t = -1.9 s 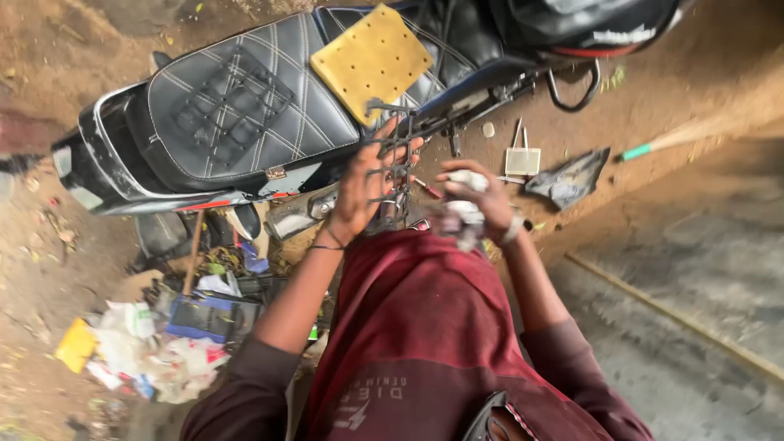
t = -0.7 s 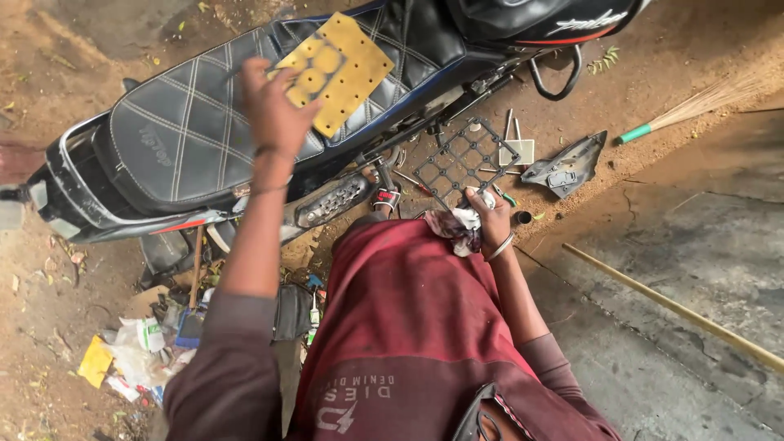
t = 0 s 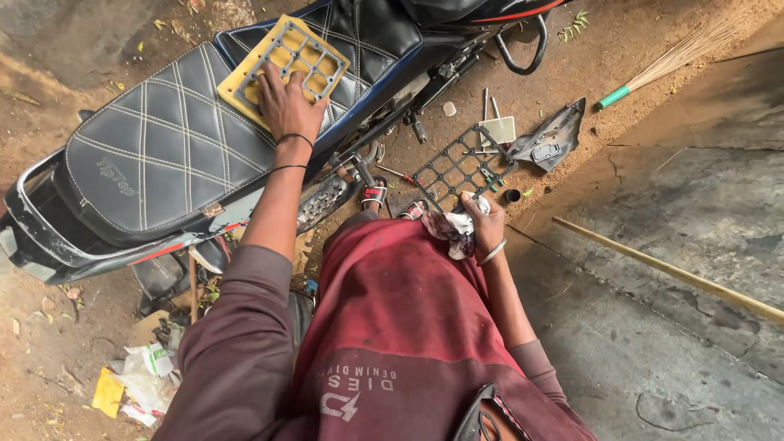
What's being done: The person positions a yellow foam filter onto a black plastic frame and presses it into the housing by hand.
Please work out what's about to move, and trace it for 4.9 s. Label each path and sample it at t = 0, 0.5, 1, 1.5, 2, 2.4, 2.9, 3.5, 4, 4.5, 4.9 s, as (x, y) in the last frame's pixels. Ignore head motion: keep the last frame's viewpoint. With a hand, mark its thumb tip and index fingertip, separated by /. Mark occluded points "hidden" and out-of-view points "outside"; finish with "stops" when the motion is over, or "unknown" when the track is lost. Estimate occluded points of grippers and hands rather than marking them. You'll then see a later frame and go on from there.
yellow perforated foam filter: (279, 74) (293, 76) (285, 70) (277, 149) (394, 190) (410, 182) (377, 164) (379, 169) (398, 170) (450, 150) (400, 139)
black plastic grid frame: (294, 67) (304, 70) (287, 61) (238, 212) (353, 208) hidden hidden hidden (363, 189) (413, 156) (408, 150)
black plastic grid frame: (463, 169) (470, 175) (504, 174) (526, 108) (450, 113) (419, 123) (387, 134) (381, 144) (441, 125) (476, 85) (480, 164)
stained white rag: (453, 228) (459, 233) (479, 228) (501, 147) (458, 148) (433, 137) (407, 126) (398, 138) (424, 138) stops
left hand: (328, 100)/(300, 77) (335, 98)/(303, 66) (297, 97)/(279, 61) (238, 204)/(234, 182) (370, 225)/(357, 211) (397, 225)/(379, 210) (348, 180)/(340, 175) (330, 181)/(341, 179) (358, 181)/(358, 178) (424, 163)/(418, 147) (365, 164)/(363, 159)
right hand: (465, 197)/(463, 200) (469, 201)/(468, 204) (505, 198)/(501, 198) (524, 125)/(520, 125) (459, 126)/(457, 124) (427, 162)/(424, 145) (399, 125)/(392, 115) (384, 142)/(381, 138) (437, 103)/(437, 106) (497, 86)/(488, 84) (490, 145)/(482, 143)

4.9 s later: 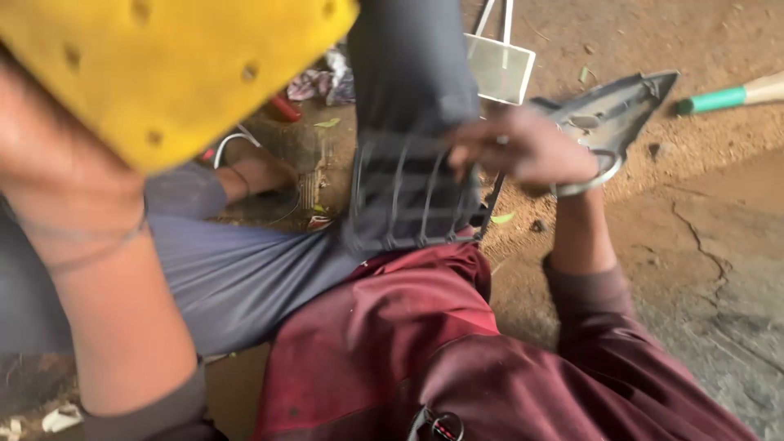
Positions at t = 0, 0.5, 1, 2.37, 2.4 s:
yellow perforated foam filter: (172, 55) (255, 41) (414, 25) outside outside
black plastic grid frame: (117, 74) (33, 17) outside (137, 3) outside
black plastic grid frame: (423, 194) (393, 233) stops
left hand: (100, 100)/(99, 84) (151, 83)/(166, 39) (249, 118)/(285, 29) outside outside
right hand: (461, 154)/(444, 142) (433, 98)/(419, 31) (531, 22)/outside outside outside

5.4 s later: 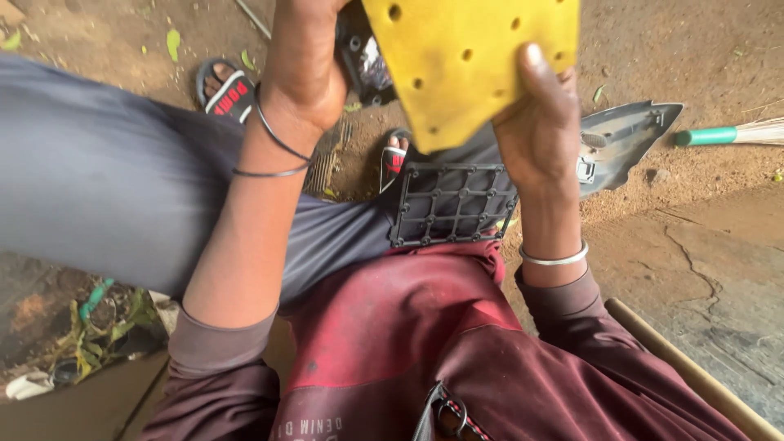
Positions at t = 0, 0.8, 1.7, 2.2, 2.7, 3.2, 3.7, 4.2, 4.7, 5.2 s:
yellow perforated foam filter: (472, 55) (688, 54) outside outside outside outside outside outside outside outside
black plastic grid frame: (365, 61) (429, 29) (377, 21) outside outside outside outside outside outside outside
right hand: (544, 56)/(530, 20) outside/(772, 30) (537, 29)/outside (464, 83)/outside (668, 8)/outside (698, 5)/outside (671, 44)/outside (640, 51)/outside (608, 75)/outside (600, 80)/outside

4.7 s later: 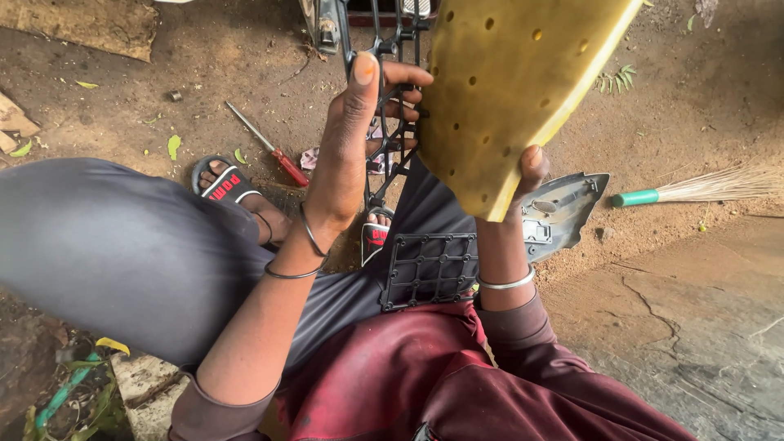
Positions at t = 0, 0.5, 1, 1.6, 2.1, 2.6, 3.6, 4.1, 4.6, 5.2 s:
yellow perforated foam filter: (514, 86) (511, 82) (505, 83) (500, 91) (415, 110) (433, 140) (435, 145) (437, 173) (417, 175) (414, 184)
black plastic grid frame: (392, 98) (399, 90) (402, 80) (400, 75) hidden hidden hidden hidden hidden hidden
left hand: (357, 71)/(425, 86) (384, 85)/(387, 52) (389, 85)/(393, 43) (393, 85)/(399, 39) (366, 108)/(399, 77) unknown
right hand: (535, 151)/(504, 100) (528, 155)/(471, 79) (513, 157)/(472, 100) (532, 175)/(450, 73) (479, 82)/(508, 19) (538, 82)/(568, 25) (549, 62)/(558, 64) (513, 99)/(511, 91) (494, 121)/(490, 102) (495, 125)/(487, 114)

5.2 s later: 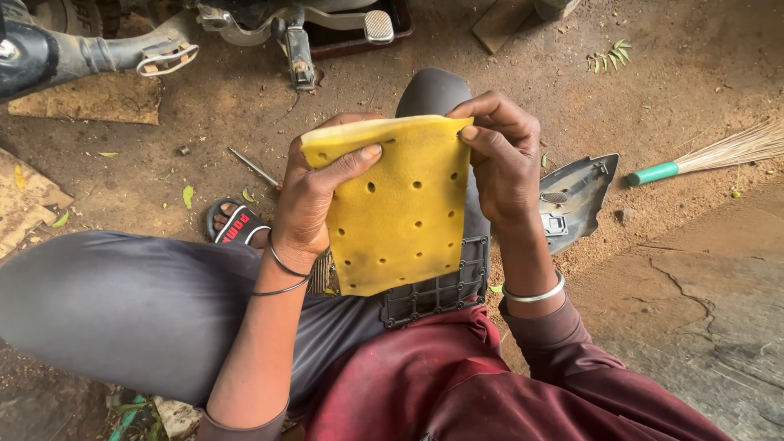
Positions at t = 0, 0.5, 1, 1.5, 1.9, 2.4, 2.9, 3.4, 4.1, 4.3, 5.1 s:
yellow perforated foam filter: (394, 202) (393, 201) (393, 204) (386, 207) (390, 209) (388, 200) (390, 199) (390, 197) (397, 181) (392, 183) (394, 176)
left hand: (376, 155)/(386, 131) (390, 157)/(398, 139) (387, 155)/(395, 143) (374, 148)/(385, 135) (372, 155)/(385, 154) (373, 142)/(390, 156) (343, 121)/(374, 143) (360, 137)/(377, 161) (389, 163)/(392, 137) (381, 160)/(385, 130) (372, 150)/(386, 122)
right hand: (468, 132)/(459, 122) (412, 139)/(414, 115) (418, 137)/(428, 130) (414, 142)/(410, 132) (414, 142)/(412, 130) (422, 139)/(425, 131) (421, 138)/(422, 128) (416, 152)/(417, 124) (410, 146)/(432, 107) (403, 154)/(424, 117) (409, 142)/(430, 108)

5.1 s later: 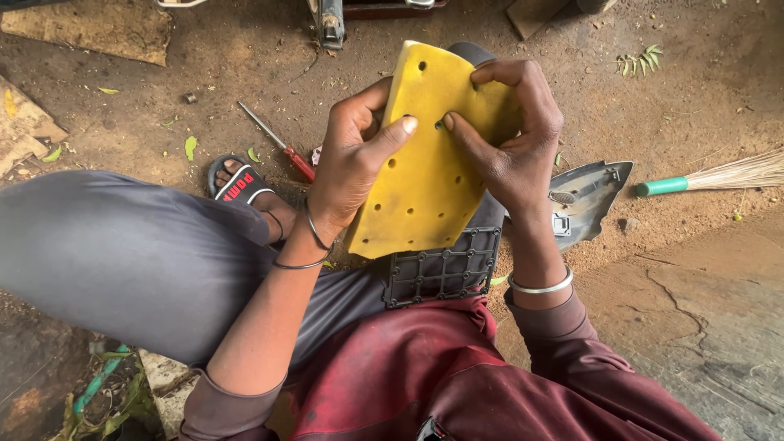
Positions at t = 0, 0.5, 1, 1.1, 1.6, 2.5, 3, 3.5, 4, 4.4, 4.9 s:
left hand: (413, 120)/(428, 93) (431, 133)/(440, 104) (409, 125)/(421, 97) (405, 120)/(418, 87) (444, 147)/(426, 80) (424, 121)/(400, 83) (429, 124)/(404, 85) (426, 127)/(404, 86) (442, 120)/(426, 92) (427, 122)/(377, 66) (431, 118)/(412, 64)
right hand: (448, 118)/(477, 83) (417, 116)/(462, 53) (470, 107)/(511, 33) (490, 125)/(524, 35) (458, 135)/(505, 59) (468, 142)/(496, 70) (483, 135)/(495, 82) (478, 134)/(489, 84) (495, 114)/(482, 97) (483, 118)/(504, 87) (461, 139)/(471, 112)

